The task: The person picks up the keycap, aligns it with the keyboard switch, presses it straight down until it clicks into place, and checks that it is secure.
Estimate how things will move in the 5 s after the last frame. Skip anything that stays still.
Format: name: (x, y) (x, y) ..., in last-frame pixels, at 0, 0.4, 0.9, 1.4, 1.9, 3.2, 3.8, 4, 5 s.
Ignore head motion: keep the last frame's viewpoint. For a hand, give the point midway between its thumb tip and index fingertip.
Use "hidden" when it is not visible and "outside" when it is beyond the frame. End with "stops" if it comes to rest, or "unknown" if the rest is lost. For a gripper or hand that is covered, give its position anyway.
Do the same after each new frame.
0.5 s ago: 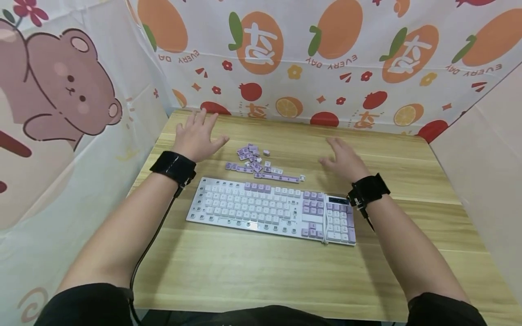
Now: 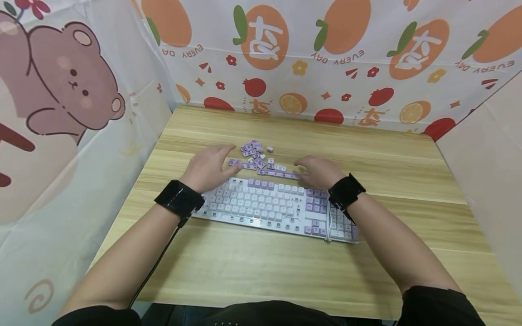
small white keycap: (306, 174) (306, 173) (305, 171) (296, 162) (291, 170) (232, 176) (241, 178) stops
left hand: (224, 156) (232, 167) (244, 176) (274, 166) (281, 168) (225, 179) (230, 183) (230, 183) (229, 179)
right hand: (284, 171) (291, 175) (291, 175) (281, 158) (280, 164) (256, 195) (259, 197) (259, 198) (258, 204)

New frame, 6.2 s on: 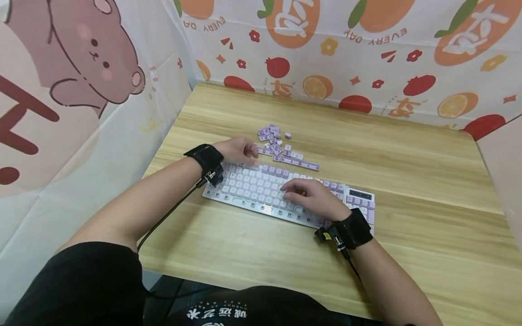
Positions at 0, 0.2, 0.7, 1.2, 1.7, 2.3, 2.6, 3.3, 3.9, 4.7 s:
wide white keycap: (297, 156) (297, 156) (297, 156) (297, 156) (290, 155) (285, 163) (288, 172) (305, 178) (316, 187) (314, 188)
left hand: (243, 161) (239, 163) (239, 165) (229, 157) (222, 155) (263, 164) (273, 173) (290, 177) (295, 186) (296, 187)
right hand: (269, 194) (267, 195) (277, 170) (281, 154) (282, 156) (270, 160) (271, 170) (294, 177) (305, 187) (303, 186)

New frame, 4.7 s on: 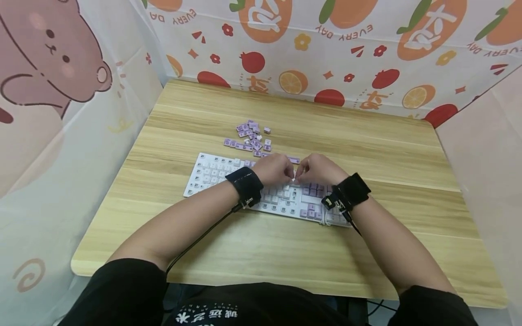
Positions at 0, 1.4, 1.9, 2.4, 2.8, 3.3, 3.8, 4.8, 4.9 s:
small white keycap: hidden hidden (251, 133) (254, 147) (261, 171) (265, 178) (243, 169) (213, 157) (214, 157)
left hand: (276, 181) (232, 139) (238, 135) (242, 140) (249, 163) (259, 175) (234, 166) (201, 158) (200, 159)
right hand: (283, 180) (286, 175) (292, 179) (275, 179) (257, 176) (254, 181) (252, 182) (262, 187) (263, 188)

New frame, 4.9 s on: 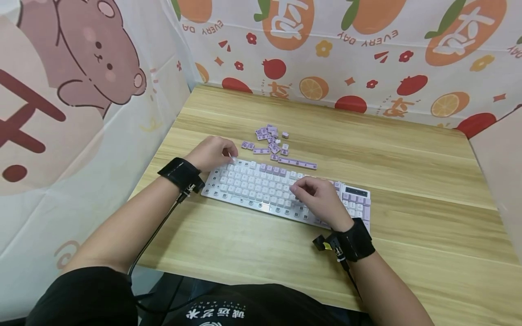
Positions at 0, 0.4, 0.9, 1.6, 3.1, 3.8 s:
left hand: (220, 160) (220, 160) (221, 160) (224, 153) (221, 155) (213, 142)
right hand: (278, 190) (278, 191) (271, 200) (270, 199) (285, 170) (292, 160)

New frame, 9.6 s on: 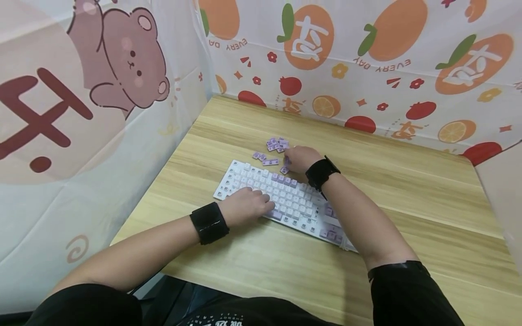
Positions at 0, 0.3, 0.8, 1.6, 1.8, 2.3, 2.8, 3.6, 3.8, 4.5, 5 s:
wide purple keycap: (287, 160) (290, 157) (296, 160) (306, 181) (305, 183) (310, 183) (318, 187) (321, 195) (322, 197) (319, 205) (318, 206)
left hand: (251, 209) (254, 214) (274, 185) (293, 179) (293, 180) (295, 181) (302, 186) (306, 189) (308, 191) (302, 197) (301, 203)
right hand: (275, 164) (275, 160) (280, 161) (287, 179) (288, 181) (298, 182) (304, 187) (306, 193) (307, 196) (307, 207) (305, 208)

